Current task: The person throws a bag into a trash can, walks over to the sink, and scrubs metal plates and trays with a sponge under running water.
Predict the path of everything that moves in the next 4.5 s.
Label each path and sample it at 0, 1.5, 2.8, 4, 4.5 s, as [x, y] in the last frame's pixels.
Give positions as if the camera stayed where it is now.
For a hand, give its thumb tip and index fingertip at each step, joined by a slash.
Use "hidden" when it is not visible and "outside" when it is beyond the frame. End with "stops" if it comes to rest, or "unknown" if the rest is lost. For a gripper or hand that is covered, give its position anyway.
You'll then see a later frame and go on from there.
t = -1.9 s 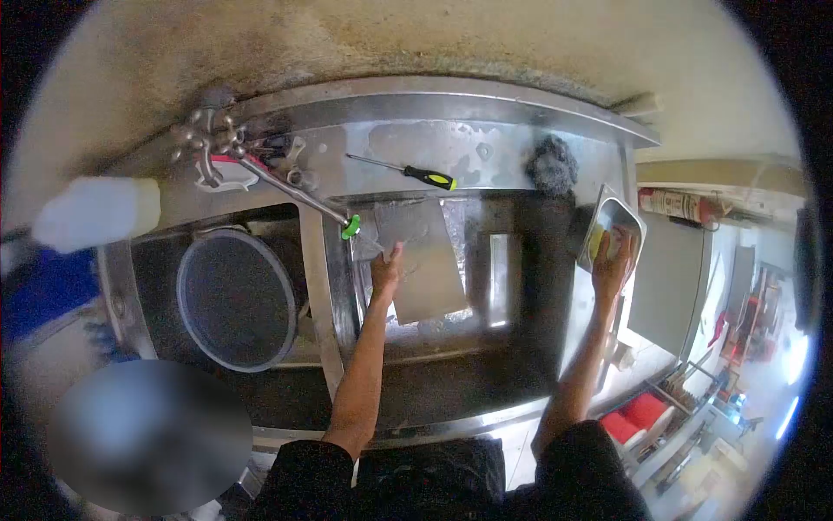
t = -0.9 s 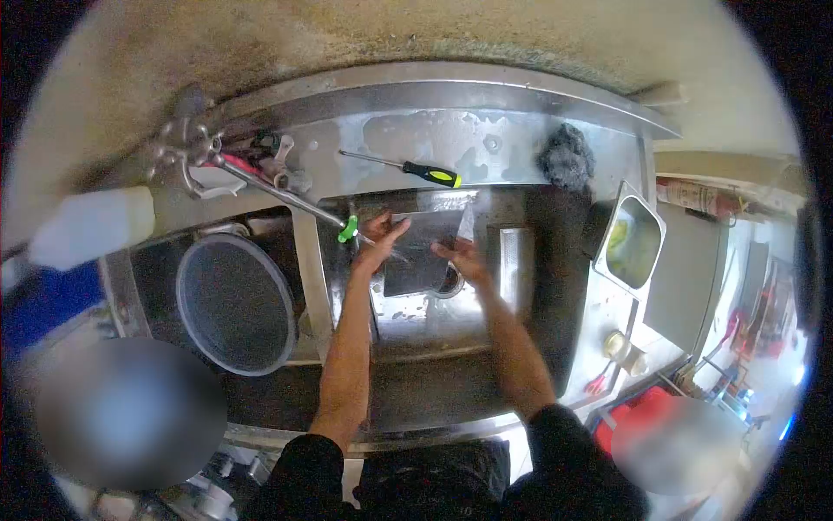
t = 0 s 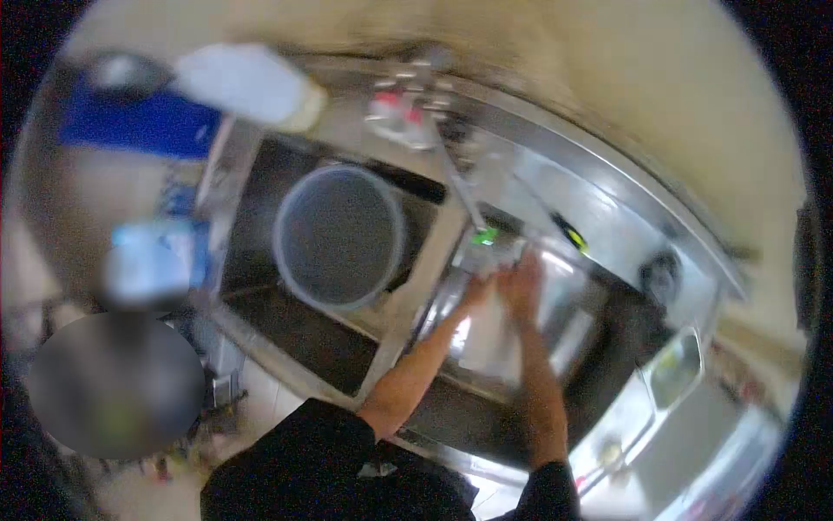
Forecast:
rectangular steel plate: [501, 317] [334, 394] [351, 324] [396, 237] [368, 260]
left hand: [494, 271]/[485, 260] [290, 414]/[278, 404] [290, 342]/[287, 330] [359, 243]/[332, 233] [315, 272]/[314, 263]
right hand: [504, 264]/[518, 241] [372, 405]/[378, 389] [388, 382]/[397, 370] [532, 330]/[538, 320] [472, 341]/[465, 331]

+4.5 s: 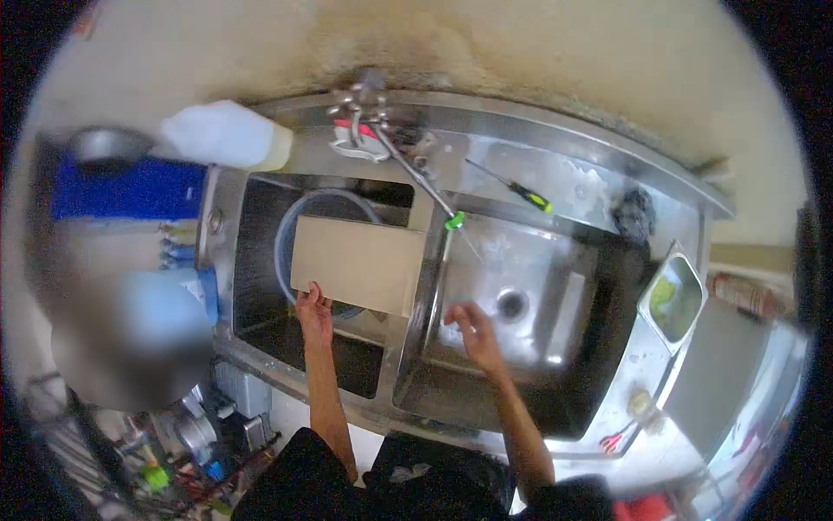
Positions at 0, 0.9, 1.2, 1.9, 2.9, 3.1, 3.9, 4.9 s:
rectangular steel plate: [357, 264] [484, 415] [565, 478] [605, 457] stops
rectangular steel plate: hidden hidden hidden hidden [472, 307] [487, 303] [500, 294] [496, 301]
yellow sponge: [664, 294] [664, 294] [664, 294] [664, 294] [664, 294] [666, 294] [676, 290] [508, 249]
left hand: [312, 283]/[310, 276] [429, 400]/[430, 376] [482, 439]/[487, 412] [518, 416]/[521, 399] [450, 304]/[443, 297] [474, 303]/[468, 292] [482, 265]/[484, 263] [481, 270]/[485, 274]
right hand: [458, 310]/[452, 304] [525, 448]/[525, 434] [557, 512]/[552, 505] [569, 487]/[562, 481] [487, 317]/[497, 307] [499, 307]/[505, 301] [676, 283]/[679, 272] [484, 264]/[478, 241]

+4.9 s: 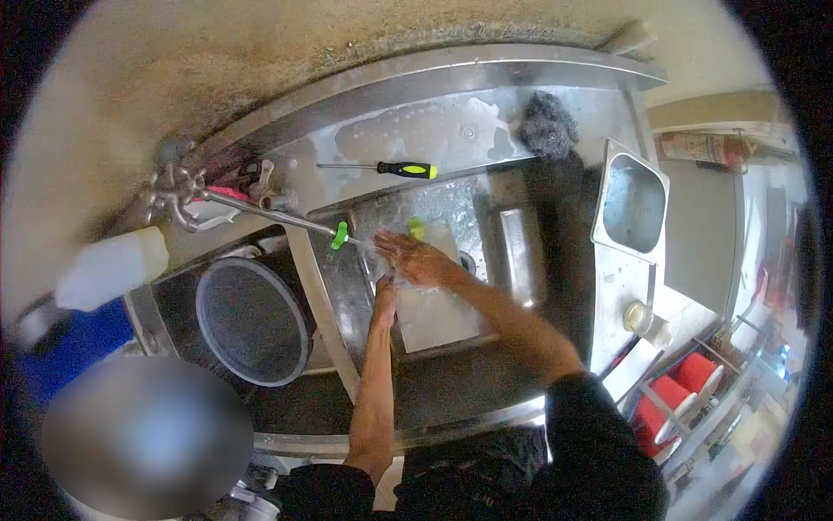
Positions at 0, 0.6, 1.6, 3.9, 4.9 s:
rectangular steel plate: [431, 289] [423, 272] [407, 252] [414, 254] [407, 265]
yellow sponge: [415, 232] [494, 226] [456, 266] [467, 254] [456, 250]
left hand: [399, 266]/[407, 265] [395, 257]/[400, 260] [378, 268]/[388, 256] [389, 263]/[395, 255] [357, 267]/[380, 256]
right hand: [397, 262]/[377, 242] [501, 222]/[498, 217] [455, 275]/[460, 251] [464, 240]/[471, 233] [452, 236]/[453, 233]

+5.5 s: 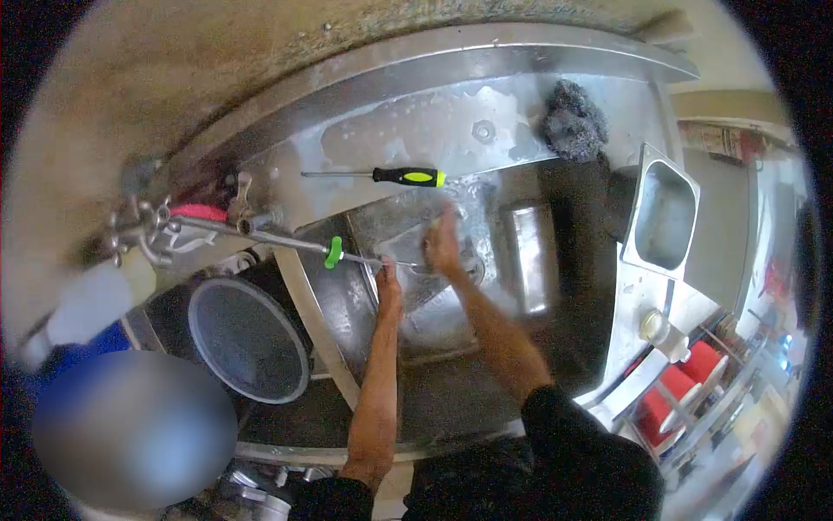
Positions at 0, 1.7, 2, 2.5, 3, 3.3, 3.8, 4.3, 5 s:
rectangular steel plate: [419, 277] [441, 244] [439, 243] [433, 256] [431, 270] [439, 277] [446, 275] [438, 287] [423, 255]
yellow sponge: [433, 237] [438, 226] [442, 250] [453, 233] [401, 243] [471, 211] [451, 275] [406, 220] [443, 283]
left hand: [380, 257]/[389, 260] [391, 252]/[409, 242] [390, 268]/[405, 254] [387, 281]/[406, 268] [389, 297]/[395, 292] [388, 291]/[391, 286] [424, 251]/[423, 238] [383, 263]/[397, 253] [374, 261]/[381, 251]
right hand: [427, 228]/[435, 206] [436, 256]/[433, 248] [445, 270]/[437, 250] [445, 251]/[446, 227] [413, 250]/[401, 231] [461, 211]/[465, 207] [442, 295]/[435, 270] [395, 252]/[386, 223] [452, 281]/[443, 264]

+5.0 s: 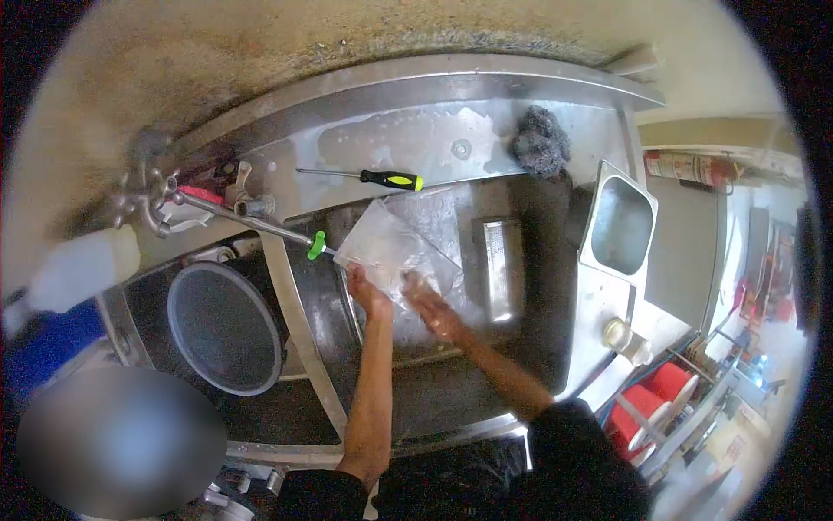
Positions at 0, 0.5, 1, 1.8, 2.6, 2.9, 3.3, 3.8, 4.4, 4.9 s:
rectangular steel plate: [397, 258] [398, 268] [414, 287] [382, 260] [400, 281] [401, 277] [402, 262] [401, 253] [390, 274] [402, 274]
yellow sponge: [414, 287] [566, 316] [601, 306] stops
left hand: [352, 260]/[359, 252] [356, 256]/[362, 252] [369, 269]/[378, 266] [340, 266]/[348, 258] [377, 255]/[371, 247] [363, 258]/[379, 253] [345, 247]/[363, 236] [344, 274]/[361, 255] [363, 253]/[376, 256] [362, 259]/[373, 253]
right hand: [423, 282]/[415, 266] [585, 320]/[581, 299] [467, 323]/[473, 294] [424, 259]/[437, 231] [398, 271]/[399, 241] [379, 286]/[367, 258] [372, 257]/[375, 226] [443, 259]/[451, 259] [391, 319]/[382, 287] [377, 273]/[378, 243]

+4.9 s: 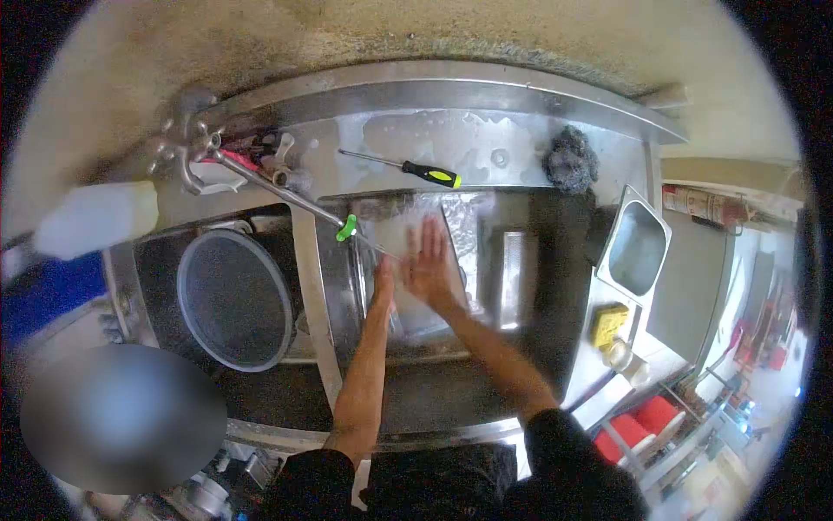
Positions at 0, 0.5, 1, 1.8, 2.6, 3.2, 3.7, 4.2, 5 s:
rectangular steel plate: [419, 271] [396, 261] [535, 420] [579, 400] [590, 411] stops
rectangular steel plate: hidden hidden hidden hidden [357, 261] [433, 275] [452, 262] [422, 276] [423, 307]
yellow sponge: [608, 323] [608, 323] [608, 323] [608, 323] [608, 323] [598, 322] [620, 247] [626, 256] [390, 270]
left hand: [383, 250]/[393, 246] [388, 278]/[384, 271] [444, 372]/[453, 359] [444, 354]/[444, 342] [389, 287]/[368, 278] [414, 262]/[409, 256] [426, 252]/[423, 246] [391, 268]/[389, 255] [393, 293]/[391, 278]
right hand: [399, 265]/[404, 235] [460, 307]/[484, 288] [577, 451]/[577, 441] [584, 440]/[587, 444] [583, 423]/[590, 430] [602, 319]/[611, 317] [618, 241]/[622, 232] [633, 262]/[634, 241] [402, 286]/[396, 262]

